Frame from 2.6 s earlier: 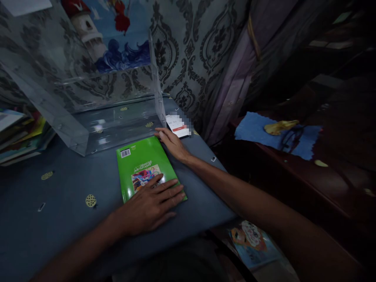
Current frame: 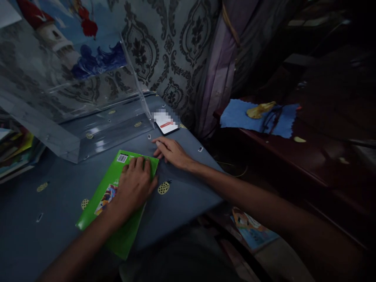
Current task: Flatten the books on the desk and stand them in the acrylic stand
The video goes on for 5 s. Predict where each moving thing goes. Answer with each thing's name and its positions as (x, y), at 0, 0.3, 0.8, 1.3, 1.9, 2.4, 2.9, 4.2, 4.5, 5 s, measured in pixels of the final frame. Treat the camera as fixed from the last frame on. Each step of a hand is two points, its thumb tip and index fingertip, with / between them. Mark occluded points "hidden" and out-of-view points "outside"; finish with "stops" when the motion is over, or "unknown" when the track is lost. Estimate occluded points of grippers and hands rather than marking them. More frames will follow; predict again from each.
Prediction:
green Journey to the West book: (119, 197) (121, 198) (119, 200) (119, 198) (121, 200) (126, 193) (126, 182) (130, 224) (120, 263) (84, 188)
left hand: (154, 174)/(149, 164) (151, 171)/(150, 166) (151, 169)/(149, 166) (154, 175)/(149, 163) (121, 185)/(126, 171) (108, 186)/(110, 178) (110, 186)/(108, 178) (119, 224)/(116, 205) outside/(125, 279) (8, 202)/(70, 171)
right hand: (155, 142)/(148, 142) (156, 140)/(149, 141) (157, 138)/(149, 139) (151, 155)/(152, 161) (145, 170)/(148, 169) (137, 174)/(129, 165) (132, 161)/(123, 156) (169, 262)/(150, 263) (169, 277)/outside (101, 172)/(106, 161)

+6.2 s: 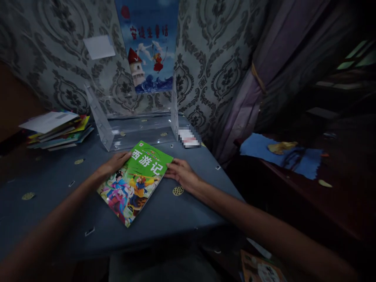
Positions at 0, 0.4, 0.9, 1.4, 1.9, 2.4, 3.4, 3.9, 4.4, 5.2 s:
green Journey to the West book: (135, 181) (138, 180) (138, 179) (138, 179) (144, 183) (154, 171) (156, 172) (156, 171) (153, 169) (156, 166)
left hand: (134, 152)/(132, 159) (142, 157)/(139, 157) (170, 177)/(167, 161) (156, 166)/(157, 157) (138, 166)/(136, 160) (141, 157)/(141, 155) (143, 156)/(145, 150) (143, 155)/(145, 149) (169, 165)/(172, 155) (175, 194)/(184, 186)
right hand: (162, 162)/(167, 163) (170, 160)/(171, 160) (177, 154)/(171, 151) (174, 163)/(172, 165) (166, 161)/(161, 160) (164, 151)/(160, 147) (167, 148)/(164, 142) stops

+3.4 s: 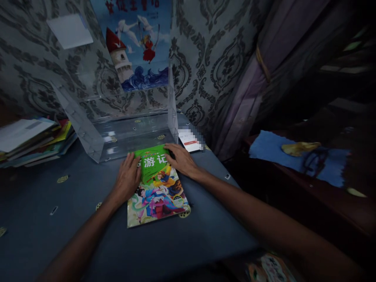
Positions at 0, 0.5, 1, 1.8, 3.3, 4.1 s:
green Journey to the West book: (155, 184) (154, 183) (151, 183) (154, 181) (144, 197) (147, 193)
left hand: (138, 167)/(140, 158) (138, 166)/(140, 158) (169, 178)/(172, 164) (180, 220)/(190, 208) (166, 163)/(164, 156) (177, 183)/(175, 174)
right hand: (165, 154)/(161, 148) (166, 154)/(161, 148) (168, 152)/(160, 148) (167, 154)/(162, 150) (180, 175)/(172, 164) (184, 164)/(175, 160)

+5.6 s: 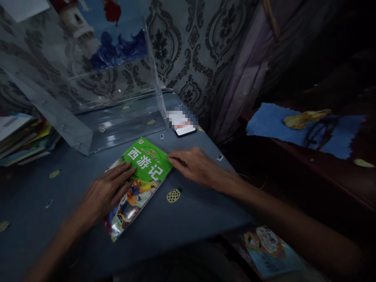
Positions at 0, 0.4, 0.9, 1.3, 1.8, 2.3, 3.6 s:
green Journey to the West book: (133, 184) (136, 180) (137, 175) (137, 174) (136, 174) (137, 176) (140, 181)
left hand: (132, 184)/(136, 168) (138, 192)/(138, 172) (151, 212)/(152, 186) (147, 209)/(152, 188) (151, 209)/(154, 188) (142, 204)/(146, 184) (123, 166)/(118, 152)
right hand: (169, 160)/(167, 165) (157, 143)/(156, 150) (151, 149)/(144, 144) (151, 160)/(145, 155) (154, 207)/(144, 169) (154, 206)/(147, 172) (141, 158)/(142, 143)

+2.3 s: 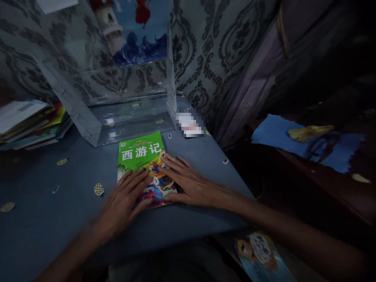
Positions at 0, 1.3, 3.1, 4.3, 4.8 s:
green Journey to the West book: (146, 171) (146, 177) (144, 165) (141, 155) (143, 150)
left hand: (149, 197)/(154, 179) (131, 160)/(127, 147) unknown
right hand: (162, 200)/(156, 167) (150, 154)/(150, 141) (155, 129)/(153, 130) (164, 149)/(160, 137) (163, 153)/(160, 141)

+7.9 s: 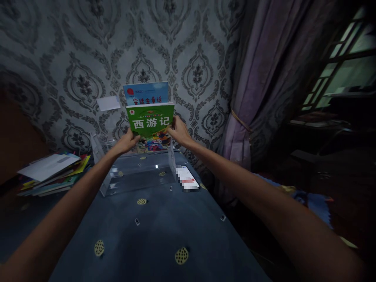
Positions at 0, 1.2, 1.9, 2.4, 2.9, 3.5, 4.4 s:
left hand: (139, 137)/(138, 128) (139, 136)/(133, 133) (138, 135)/(132, 133) (138, 136)/(132, 134) (135, 130)/(132, 131) (135, 130)/(130, 133) (132, 125)/(135, 136)
right hand: (165, 128)/(166, 120) (167, 126)/(167, 126) (168, 127)/(167, 126) (168, 129)/(167, 127) (167, 124)/(166, 127) (166, 124)/(166, 126) (166, 117)/(166, 124)

